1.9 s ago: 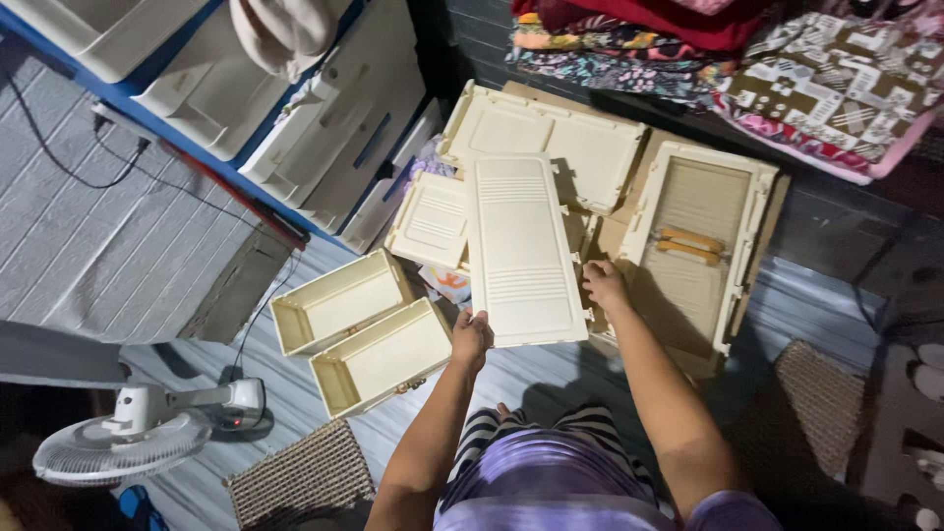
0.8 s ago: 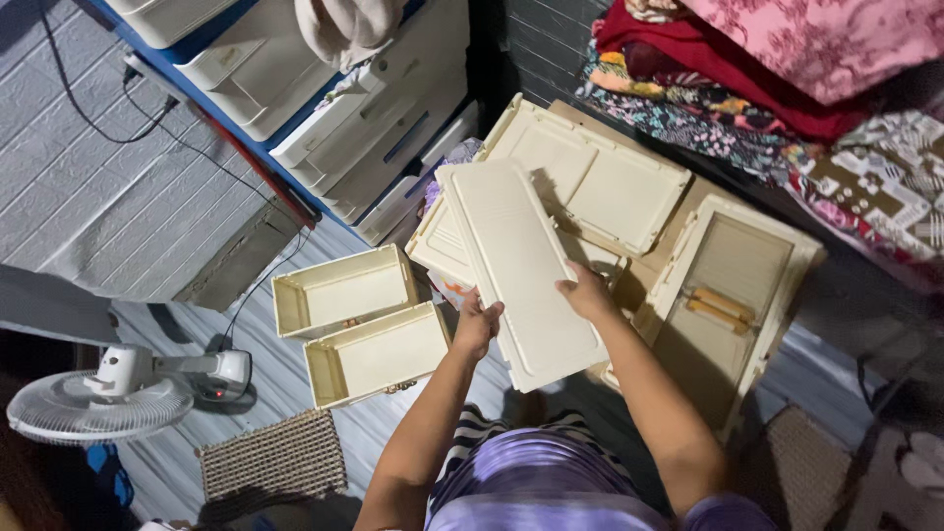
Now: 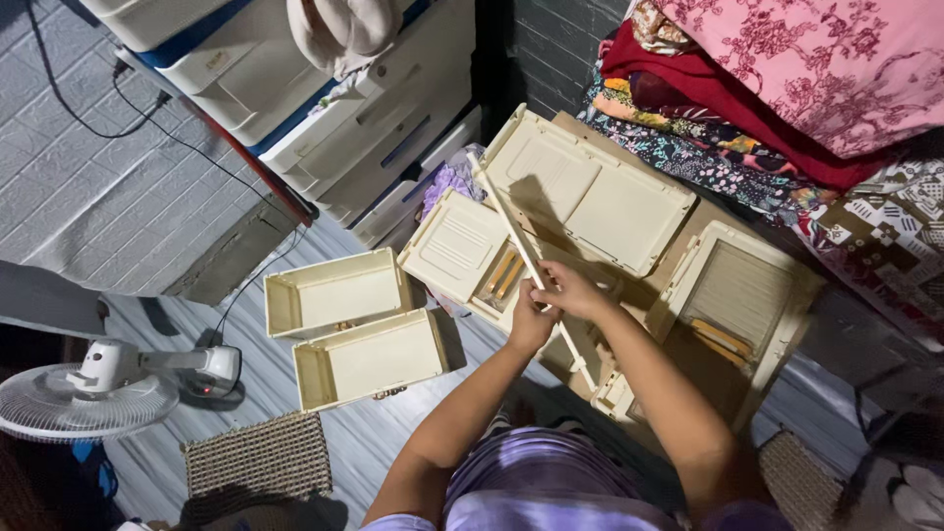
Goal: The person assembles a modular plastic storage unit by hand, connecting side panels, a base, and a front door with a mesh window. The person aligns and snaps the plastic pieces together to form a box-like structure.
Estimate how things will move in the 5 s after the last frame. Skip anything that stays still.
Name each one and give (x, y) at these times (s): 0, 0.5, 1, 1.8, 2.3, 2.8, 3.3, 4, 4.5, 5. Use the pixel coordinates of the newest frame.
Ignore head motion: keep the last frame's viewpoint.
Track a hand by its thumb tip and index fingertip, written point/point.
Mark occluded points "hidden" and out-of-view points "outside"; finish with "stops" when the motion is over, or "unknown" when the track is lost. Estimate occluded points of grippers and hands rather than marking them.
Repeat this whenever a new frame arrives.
long cream ribbed plastic panel: (534, 270) (527, 250) (541, 238) (551, 220) (506, 239) (507, 241) (512, 242) (473, 237) (466, 287) (480, 324)
left hand: (563, 304)/(548, 283) (511, 291)/(506, 272) (479, 290)/(477, 259) (421, 250)/(427, 220) (372, 221)/(380, 199) (378, 216)/(383, 196) (384, 223)/(398, 200) (480, 251)/(480, 250) (450, 308)/(455, 307) (458, 335)/(460, 331)
right hand: (534, 296)/(536, 266) (550, 263)/(548, 234) (569, 262)/(566, 234) (584, 250)/(583, 219) (531, 253)/(527, 223) (534, 259)/(531, 227) (538, 261)/(536, 230) (466, 282)/(474, 255) (540, 282)/(529, 275) (519, 307)/(518, 300)

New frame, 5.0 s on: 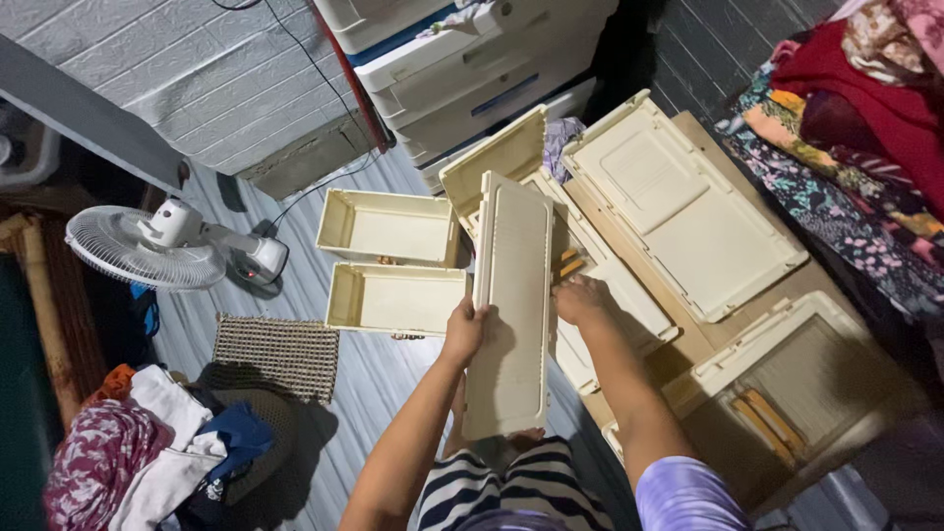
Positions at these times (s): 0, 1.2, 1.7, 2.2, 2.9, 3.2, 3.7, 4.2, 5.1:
long cream ribbed plastic panel: (510, 302) (532, 267) (551, 246) (575, 230) (569, 252) (559, 261) stops
left hand: (486, 306)/(489, 302) (509, 255)/(508, 248) (539, 242)/(530, 235) (581, 232)/(569, 230) (546, 267)/(535, 264) (541, 278)/(534, 277) (543, 287)/(525, 281) (575, 332)/(596, 305) (541, 305)/(551, 275)
right hand: (553, 299)/(554, 290) (633, 328)/(631, 332) (628, 306)/(632, 292) (608, 318)/(620, 286) (609, 333)/(625, 302) (603, 326)/(622, 301) (610, 332)/(624, 316) (609, 330)/(621, 313) (605, 313)/(617, 289)

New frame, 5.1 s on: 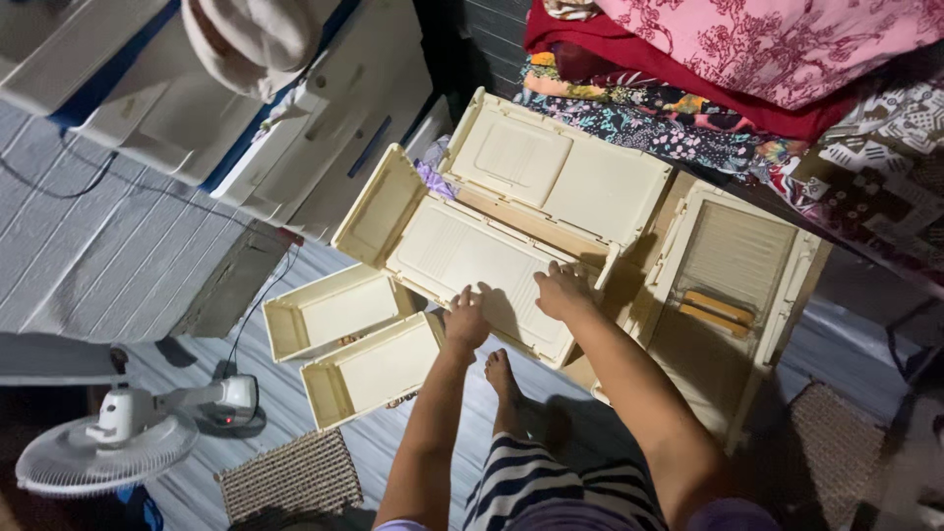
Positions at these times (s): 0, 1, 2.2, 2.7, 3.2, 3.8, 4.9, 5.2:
long cream ribbed plastic panel: (484, 274) (488, 276) (489, 278) (488, 253) (501, 231) (509, 221) (504, 221) (505, 227)
cream door frame with folding side panels and orange handles: (479, 288) (482, 286) (487, 292) (487, 291) (505, 283) (502, 279) (493, 287) (494, 288)
left hand: (486, 321)/(481, 290) (469, 327)/(488, 297) (505, 320)/(524, 302) (518, 276)/(520, 274) (541, 226)/(543, 221) (614, 250)/(616, 239) (612, 249)/(620, 242) (611, 250)/(616, 247)
right hand: (538, 302)/(539, 275) (572, 317)/(559, 268) (596, 319)/(588, 273) (595, 322)/(604, 270) (607, 322)/(630, 276) (627, 280)/(649, 244) (624, 280)/(638, 250) (624, 277)/(635, 248)

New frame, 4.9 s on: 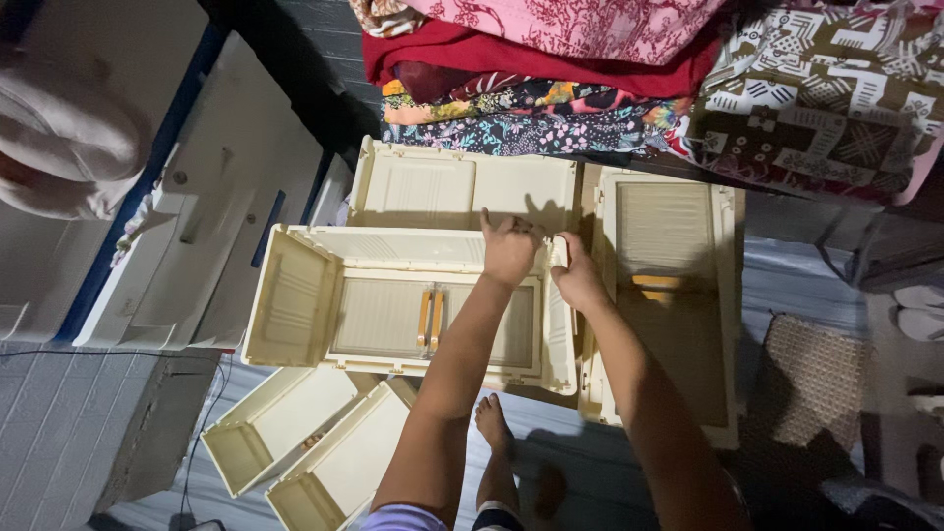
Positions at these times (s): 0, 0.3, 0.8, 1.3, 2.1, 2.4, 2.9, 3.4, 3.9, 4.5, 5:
long cream ribbed plastic panel: (420, 248) (425, 253) (422, 252) (422, 259) (413, 247) (412, 248) (417, 246) (417, 246) (417, 239) (459, 236) (455, 248)
cream door frame with folding side panels and orange handles: (431, 319) (431, 320) (431, 320) (430, 321) (422, 326) (424, 323) (425, 316) (426, 318) (423, 309) (406, 307) (416, 318)
left hand: (535, 243)/(540, 234) (535, 244)/(539, 240) (536, 246)/(542, 239) (532, 246)/(538, 239) (536, 242)/(533, 218) (536, 242)/(534, 215) (514, 264)/(533, 254) (520, 258)/(537, 253) (437, 279)/(429, 271) (270, 262)/(251, 238) (297, 259)/(301, 230)
right hand: (557, 270)/(561, 236) (555, 268)/(556, 235) (552, 266)/(552, 234) (549, 266)/(549, 237) (541, 252)/(565, 243) (543, 251)/(551, 241) (569, 237)/(555, 245) (562, 243)/(548, 247) (505, 242)/(505, 221) (324, 234)/(317, 211) (304, 234)/(303, 227)

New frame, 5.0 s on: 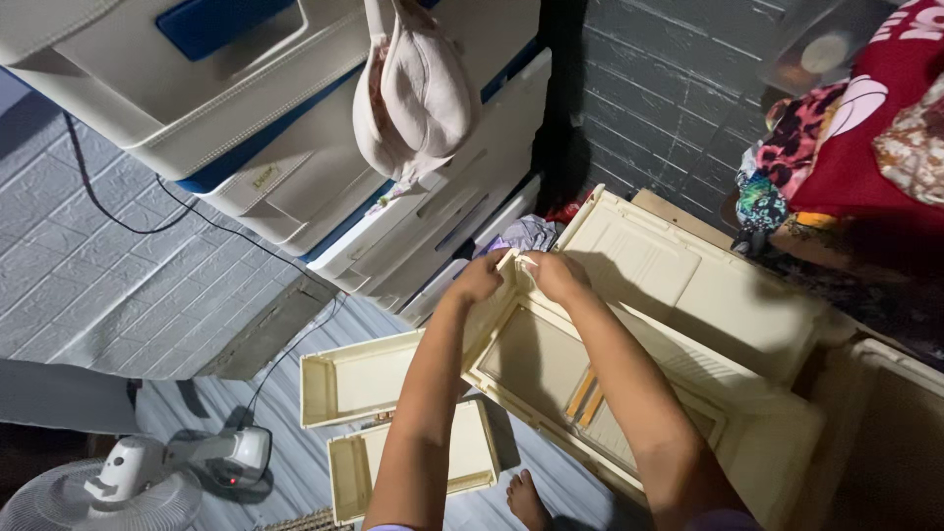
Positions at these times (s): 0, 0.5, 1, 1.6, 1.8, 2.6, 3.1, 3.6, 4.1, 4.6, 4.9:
cream door frame with folding side panels and orange handles: (587, 395) (588, 402) (590, 403) (588, 409) (588, 410) (587, 403) (600, 393) (607, 396) (611, 406) (603, 398) (600, 411)
left hand: (498, 279)/(514, 254) (515, 267)/(512, 254) (508, 275)/(515, 251) (513, 289)/(521, 265) (512, 289)/(520, 266) (514, 274)/(520, 261) (518, 261)/(528, 273) (498, 260)/(518, 275) (500, 267)/(521, 285) (508, 282)/(514, 261) (500, 293)/(516, 261)
right hand: (529, 266)/(525, 257) (527, 266)/(524, 257) (523, 266)/(521, 250) (526, 274)/(532, 263) (522, 274)/(532, 266) (531, 284)/(532, 280) (525, 286)/(525, 284) (525, 294)/(526, 293) (531, 297)/(527, 298) (519, 295)/(519, 286) (527, 271)/(531, 268)

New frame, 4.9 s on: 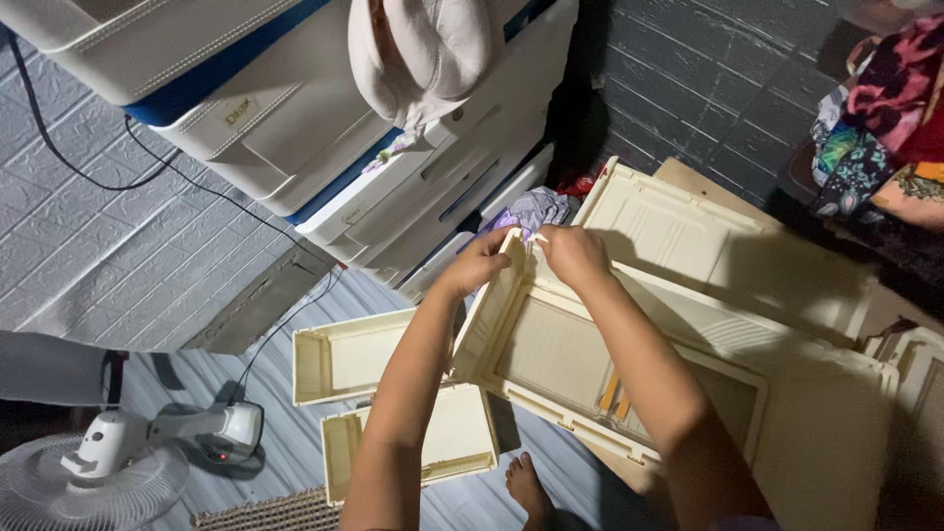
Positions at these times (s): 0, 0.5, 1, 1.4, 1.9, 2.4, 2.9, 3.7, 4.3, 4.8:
cream door frame with folding side panels and orange handles: (615, 392) (615, 393) (617, 397) (613, 392) (619, 394) (623, 390) (632, 391) (622, 383) (621, 370) (630, 380)
left hand: (508, 263)/(524, 229) (515, 266)/(528, 233) (521, 269)/(535, 238) (498, 238)/(522, 241) (508, 235)/(537, 249) (498, 236)/(532, 244) (500, 244)/(525, 254) (456, 300)/(484, 289) (449, 361)/(460, 332) (464, 356)/(467, 330)
right hand: (538, 239)/(542, 236) (535, 243)/(542, 243) (539, 243)/(547, 244) (541, 260)/(553, 237) (541, 242)/(545, 235) (530, 269)/(534, 254) (541, 268)/(543, 271) (554, 303)/(560, 300) (610, 342)/(628, 334) (611, 346)/(622, 345)

